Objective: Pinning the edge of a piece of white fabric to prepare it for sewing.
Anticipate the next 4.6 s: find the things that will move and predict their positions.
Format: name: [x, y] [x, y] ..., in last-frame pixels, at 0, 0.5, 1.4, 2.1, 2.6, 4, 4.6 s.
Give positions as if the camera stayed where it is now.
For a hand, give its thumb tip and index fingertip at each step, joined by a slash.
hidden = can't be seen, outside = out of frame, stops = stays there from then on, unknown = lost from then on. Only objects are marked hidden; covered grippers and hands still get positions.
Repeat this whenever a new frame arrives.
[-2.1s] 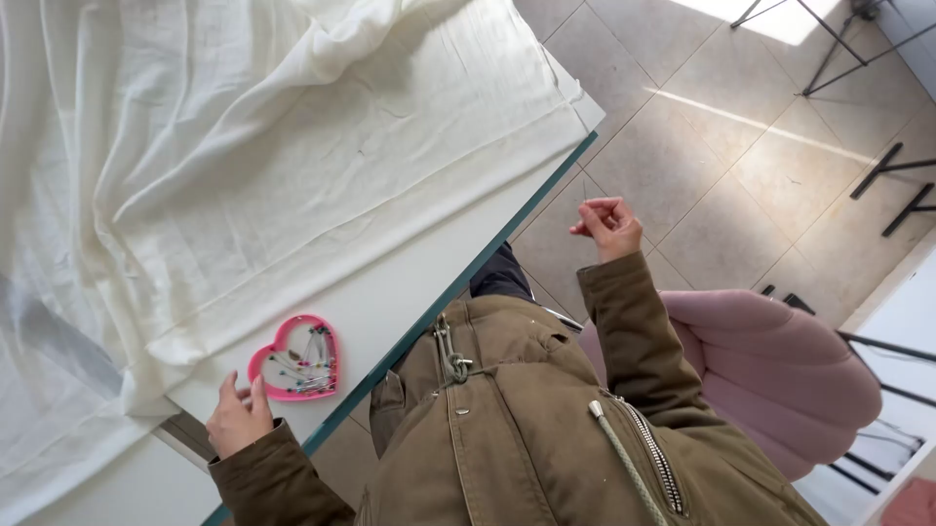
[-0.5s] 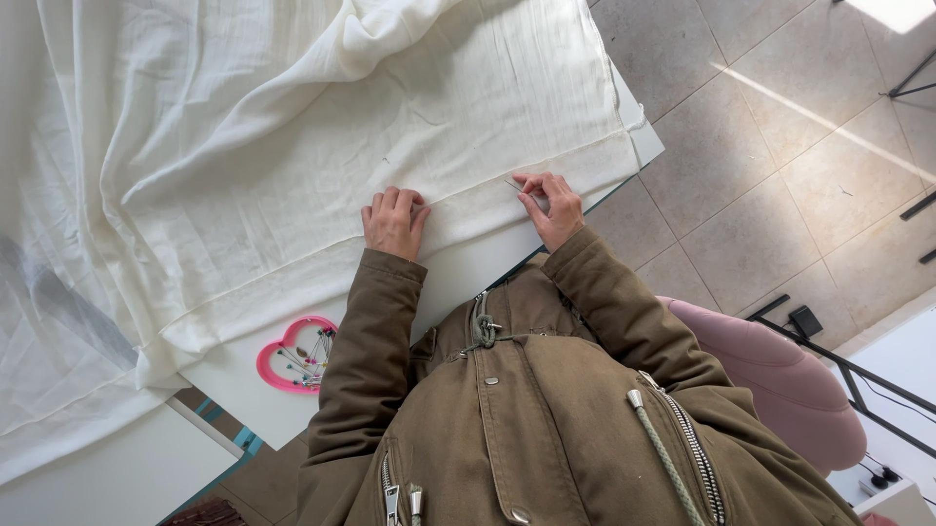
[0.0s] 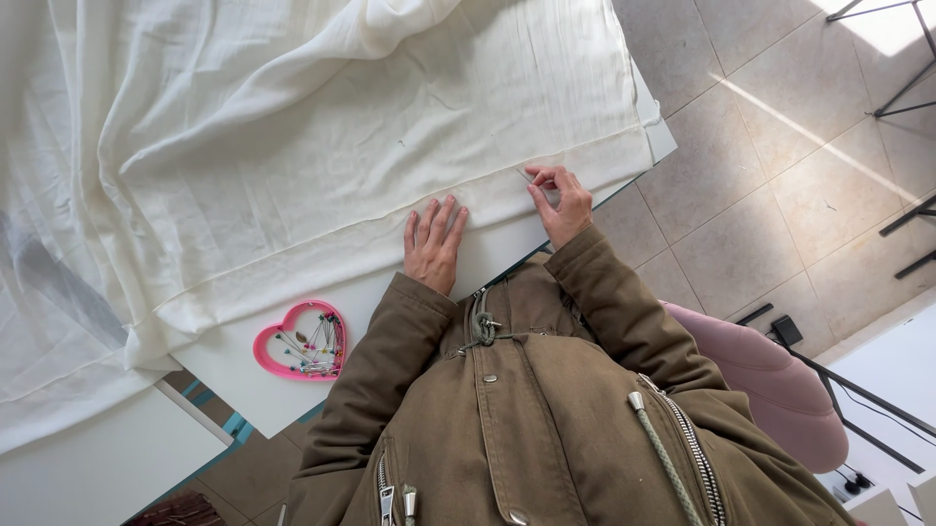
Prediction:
yellow-headed pin: [526, 177] [474, 209] [479, 206] [412, 138] stops
left hand: [455, 238]/[460, 207] [454, 225]/[460, 202] [466, 223]/[465, 188] [465, 224]/[465, 190] [421, 308]/[401, 278] [294, 302]/[289, 293] [273, 299]/[274, 288]
right hand: [531, 185]/[536, 180] [479, 217]/[489, 214] [481, 215]/[491, 213] [494, 206]/[503, 203] [477, 239]/[476, 230] [318, 300]/[310, 293] [322, 293]/[317, 283]

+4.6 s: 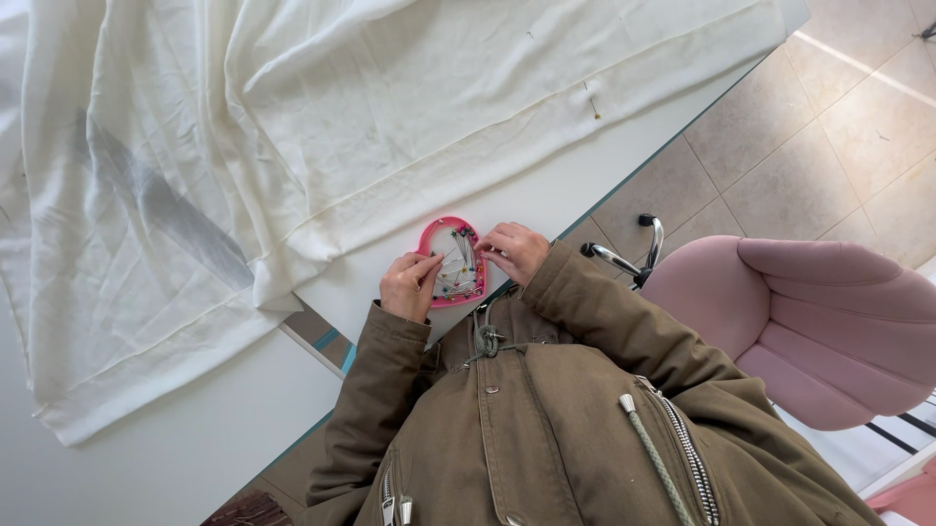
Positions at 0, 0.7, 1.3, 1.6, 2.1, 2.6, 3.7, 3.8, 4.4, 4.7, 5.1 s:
magenta-headed pin: [477, 251] [580, 81] [513, 99] [507, 125] [502, 120] [504, 124] [530, 115] stops
red-headed pin: hidden hidden hidden hidden hidden hidden hidden hidden [481, 230] [482, 180] [460, 161]
left hand: [440, 266]/[440, 255] [528, 195]/[531, 141] [502, 181]/[501, 125] [500, 175]/[499, 127] [497, 174]/[498, 129] [496, 170]/[496, 131] [413, 213]/[421, 178] [413, 220]/[421, 185] [408, 222]/[412, 187] [426, 206]/[429, 174] [444, 190]/[446, 156]
right hand: [486, 257]/[480, 247] [585, 80]/[584, 77] [518, 112]/[514, 102] [511, 134]/[520, 130] [504, 136]/[510, 125] [505, 136]/[512, 128] [477, 238]/[458, 225] [475, 229]/[460, 220] [490, 238]/[482, 234] [484, 185]/[485, 179] [465, 169]/[473, 162]

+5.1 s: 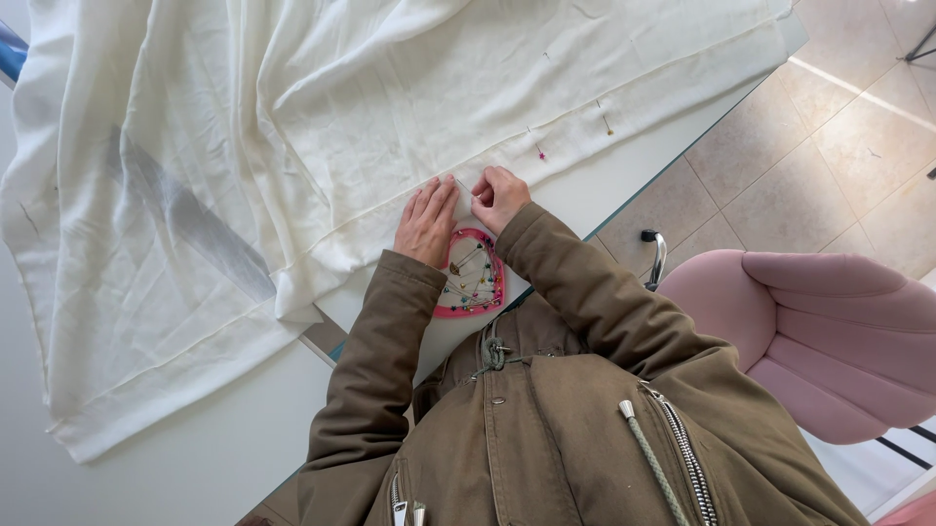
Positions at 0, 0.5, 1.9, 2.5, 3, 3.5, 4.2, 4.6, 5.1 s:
red-headed pin: [468, 191] [467, 191] [461, 170] stops
dark green-headed pin: hidden hidden [470, 237] [438, 205] [405, 203] [405, 207] [401, 202] stops
left hand: [452, 218]/[454, 185] [457, 219]/[457, 183] [419, 243]/[409, 200] [424, 239]/[411, 196] [395, 235]/[396, 198] [392, 234]/[396, 205] [389, 232]/[392, 208] [387, 231]/[393, 204] [385, 236]/[389, 192]
right hand: [472, 197]/[480, 191] [470, 196]/[477, 189] [488, 257]/[478, 246] [444, 209]/[438, 198] [410, 205]/[411, 201] [411, 212]/[418, 206] [406, 206]/[420, 202] stops

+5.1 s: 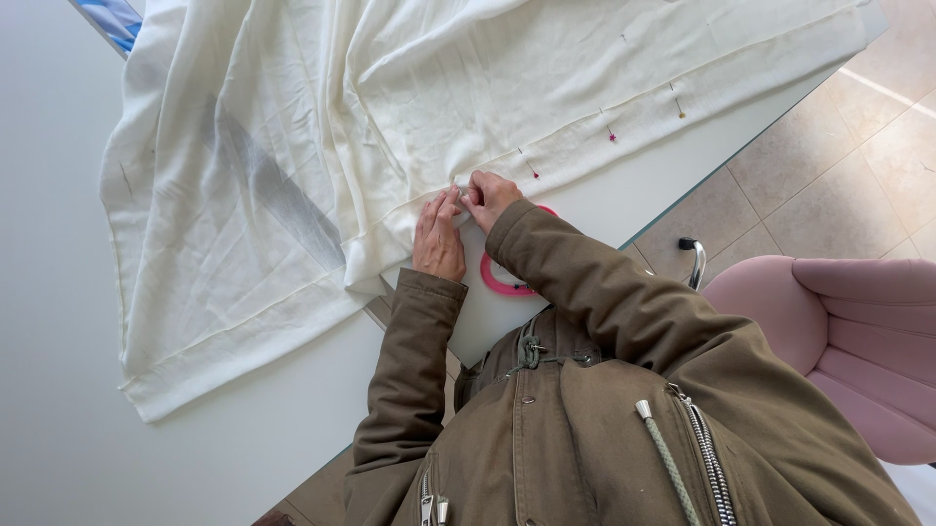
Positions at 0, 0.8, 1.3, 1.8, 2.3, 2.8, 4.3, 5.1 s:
dark green-headed pin: [461, 194] [462, 199] [461, 199] [460, 198] [340, 253] stops
left hand: [447, 233]/[454, 190] [448, 223]/[459, 201] [449, 225]/[455, 194] [458, 224]/[459, 199] [475, 230]/[453, 188] [484, 231]/[456, 187] [453, 249]/[427, 212] [478, 247]/[474, 241]
right hand: [463, 199]/[478, 201] [465, 208]/[477, 201] [464, 206]/[476, 203] [463, 204]/[474, 200] [485, 229]/[481, 172] [566, 169]/[578, 109] [767, 79]/[816, 25] [532, 237]/[530, 227]

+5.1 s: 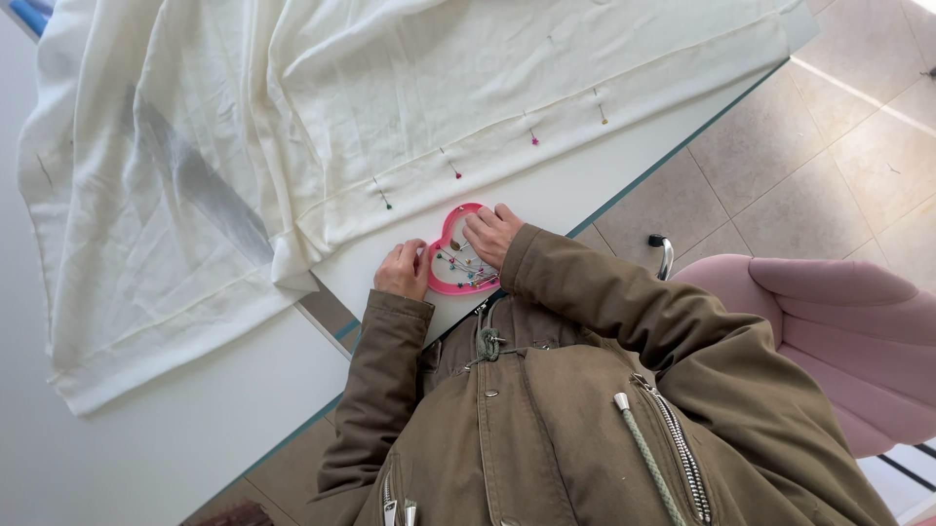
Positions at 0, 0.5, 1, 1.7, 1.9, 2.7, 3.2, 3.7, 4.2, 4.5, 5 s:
pale gold-headed pin: hidden [469, 232] [606, 118] [604, 110] [605, 108] [584, 119] stops
olive-headed pin: hidden hidden hidden hidden hidden hidden hidden hidden hidden [398, 288] [456, 238]
left hand: [426, 250]/[421, 244] [427, 236]/[424, 226] [562, 167]/[568, 128] [567, 129]/[593, 95] [574, 131]/[601, 101] [559, 135]/[584, 105] [429, 266]/[427, 258] [393, 291]/[385, 288] [401, 285]/[394, 282] [392, 284]/[385, 279] [455, 238]/[450, 218]
right hand: [480, 239]/[477, 230] [482, 238]/[470, 230] [611, 126]/[615, 119] [612, 126]/[623, 123] [610, 124]/[622, 122] [600, 116]/[616, 109] [610, 139]/[615, 125] [563, 188]/[569, 175] [537, 200]/[539, 189] [510, 215]/[509, 203] [462, 253]/[457, 231]

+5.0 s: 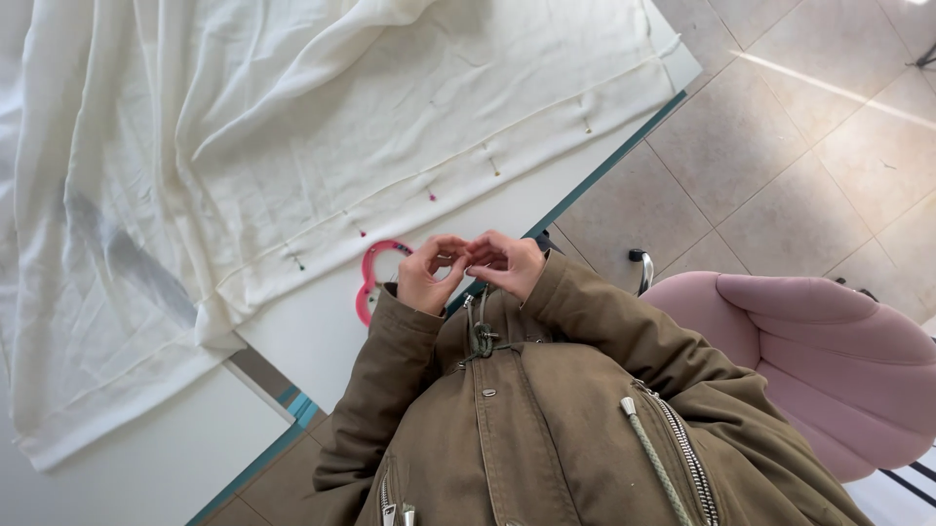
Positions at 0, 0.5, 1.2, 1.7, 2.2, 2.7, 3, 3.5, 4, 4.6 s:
white fabric: [285, 161] [285, 161] [285, 161] [285, 161] [285, 161] [285, 161] [310, 164] [322, 223] [319, 220] [312, 214]
olive-headed pin: [465, 260] [611, 154] [603, 119] [605, 117] [603, 118] [613, 117] [619, 117] hidden hidden hidden
left hand: [464, 261]/[459, 241] [549, 176]/[563, 144] [576, 139]/[590, 117] [579, 140]/[597, 120] [577, 141]/[600, 108] [557, 164]/[567, 134] [521, 250]/[530, 218] [371, 321]/[350, 296] [306, 333]/[275, 309] [341, 299]/[296, 279]
right hand: [471, 275]/[466, 254] [621, 148]/[619, 144] [601, 141]/[613, 139] [604, 126]/[613, 127] [606, 125]/[614, 127] [585, 135]/[594, 113] [552, 169]/[545, 124] [551, 198]/[534, 161] [574, 141]/[568, 95] [584, 109]/[585, 58]

